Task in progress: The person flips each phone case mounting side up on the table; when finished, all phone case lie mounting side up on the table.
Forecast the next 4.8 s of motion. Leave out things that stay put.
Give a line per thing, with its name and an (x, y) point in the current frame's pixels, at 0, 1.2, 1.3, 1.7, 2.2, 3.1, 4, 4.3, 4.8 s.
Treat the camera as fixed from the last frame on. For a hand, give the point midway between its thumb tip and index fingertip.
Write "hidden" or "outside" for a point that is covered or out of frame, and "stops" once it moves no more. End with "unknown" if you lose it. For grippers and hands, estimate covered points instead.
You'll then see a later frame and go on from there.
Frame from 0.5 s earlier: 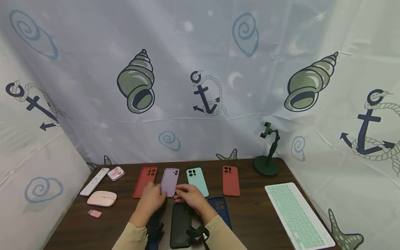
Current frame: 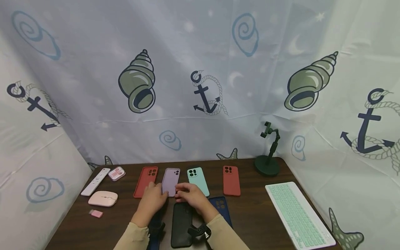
left hand: (160, 189) (188, 179) (190, 180) (194, 184) (193, 187) (194, 186) (197, 181) (197, 179) (193, 176)
right hand: (172, 189) (202, 173) (202, 174) (202, 176) (200, 178) (200, 177) (198, 173) (199, 175) (199, 180)

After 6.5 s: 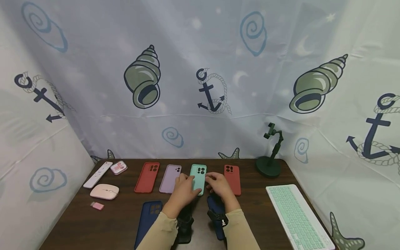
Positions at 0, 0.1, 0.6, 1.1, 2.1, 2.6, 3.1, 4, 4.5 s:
left hand: (193, 183) (196, 180) (217, 176) (223, 180) (222, 181) (224, 180) (228, 177) (222, 175) (217, 181)
right hand: (201, 176) (202, 175) (221, 170) (233, 174) (233, 174) (232, 173) (228, 171) (225, 180) (228, 179)

